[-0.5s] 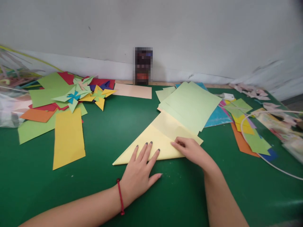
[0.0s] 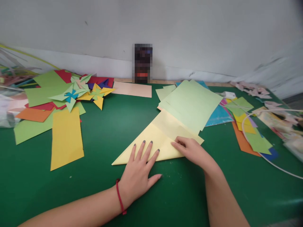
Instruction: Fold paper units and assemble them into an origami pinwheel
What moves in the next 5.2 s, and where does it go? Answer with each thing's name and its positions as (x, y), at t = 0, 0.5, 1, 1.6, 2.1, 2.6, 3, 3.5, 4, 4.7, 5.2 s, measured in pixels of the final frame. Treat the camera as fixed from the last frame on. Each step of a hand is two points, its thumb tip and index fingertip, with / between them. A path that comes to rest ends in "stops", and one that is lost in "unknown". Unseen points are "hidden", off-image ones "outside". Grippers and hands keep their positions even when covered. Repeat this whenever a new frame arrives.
left hand: (161, 175)/(160, 150) (161, 174)/(160, 151) (159, 175)/(160, 151) (153, 171)/(157, 152) (149, 164)/(157, 151) (151, 166)/(157, 152) (151, 167)/(156, 152) (149, 165)/(156, 152) (152, 165)/(157, 153) (149, 171)/(151, 156) (148, 183)/(147, 160)
right hand: (174, 142)/(179, 150) (159, 129)/(161, 131) (156, 126)/(158, 130) stops

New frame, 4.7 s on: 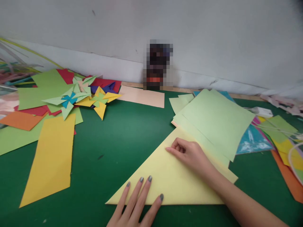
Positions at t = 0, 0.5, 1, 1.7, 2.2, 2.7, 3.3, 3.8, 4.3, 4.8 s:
left hand: (158, 219)/(163, 195) outside/(156, 202) outside/(156, 204) outside/(155, 203) outside/(155, 203) outside/(156, 202) outside/(155, 203) outside/(146, 205) outside/(145, 204) outside/(144, 204)

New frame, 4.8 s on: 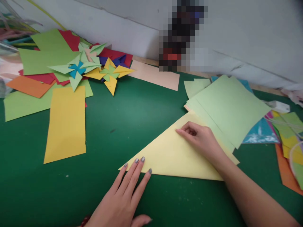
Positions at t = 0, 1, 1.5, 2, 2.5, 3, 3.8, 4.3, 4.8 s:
pale yellow folded paper sheet: (181, 152) (181, 151) (181, 152) (183, 152) (186, 151) (185, 151) (192, 146) (190, 150) (185, 150)
left hand: (151, 214)/(152, 173) (149, 217)/(148, 172) (149, 215)/(149, 172) (149, 203)/(148, 172) (151, 150)/(158, 148) (168, 161)/(174, 136) (165, 156)/(173, 137) (166, 156)/(175, 138) unknown
right hand: (179, 130)/(184, 135) (179, 130)/(185, 136) (179, 130)/(185, 136) (180, 129)/(185, 136) (182, 129)/(186, 135) (182, 129)/(186, 135) (181, 144)/(172, 132) (168, 151)/(163, 134) (194, 163)/(191, 142)

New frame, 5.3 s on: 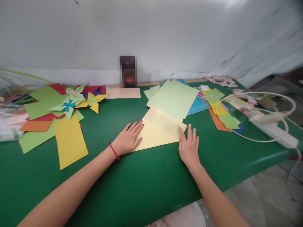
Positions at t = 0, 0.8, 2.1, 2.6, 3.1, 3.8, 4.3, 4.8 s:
pale yellow folded paper sheet: (157, 131) (155, 132) (152, 132) (153, 133) (152, 133) (154, 133) (149, 133) (155, 129)
right hand: (181, 139)/(179, 127) (148, 129)/(148, 120) (148, 130)/(148, 122) (149, 132)/(149, 123) (149, 133)/(149, 124) (149, 133)/(149, 124) (148, 144)/(143, 138) (152, 137)/(148, 135)

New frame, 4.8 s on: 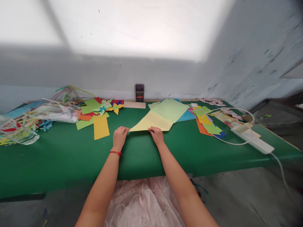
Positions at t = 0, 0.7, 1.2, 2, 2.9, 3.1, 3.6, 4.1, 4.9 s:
pale yellow folded paper sheet: (151, 123) (138, 127) (136, 126) (138, 124) (137, 123) (137, 124) (142, 124) (142, 124) (142, 131)
left hand: (130, 129)/(129, 130) (136, 132)/(140, 132) (131, 130)/(138, 129) (116, 130)/(121, 125) (115, 131)/(121, 126) (114, 132)/(120, 126) (119, 129)/(127, 127) (111, 131)/(119, 125) (134, 135)/(132, 132)
right hand: (149, 129)/(147, 129) (139, 135)/(135, 134) (143, 132)/(139, 129) (157, 131)/(149, 127) (156, 126)/(155, 121) (151, 131)/(149, 122) (149, 131)/(145, 127) (150, 130)/(147, 126) (156, 131)/(152, 126)

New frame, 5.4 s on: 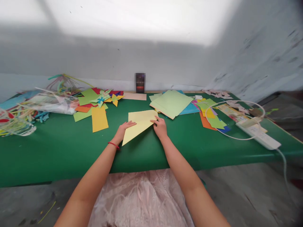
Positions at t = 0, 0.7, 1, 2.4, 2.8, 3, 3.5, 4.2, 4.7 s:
pale yellow folded paper sheet: (139, 124) (137, 127) (137, 124) (138, 130) (137, 128) (136, 126) (138, 128) (138, 127) (139, 122)
left hand: (133, 129)/(133, 125) (130, 130)/(134, 126) (130, 124)/(134, 123) (134, 132)/(140, 128) (131, 130)/(138, 125) (130, 127)/(137, 122) (130, 126)/(136, 123) (132, 129)/(140, 126) (133, 130)/(139, 126)
right hand: (155, 124)/(150, 121) (155, 125)/(152, 125) (155, 123)/(153, 123) (150, 128)/(144, 125) (157, 121)/(153, 120) (157, 121)/(154, 121) (155, 121)/(153, 122) (156, 121)/(153, 121) (159, 121)/(152, 120)

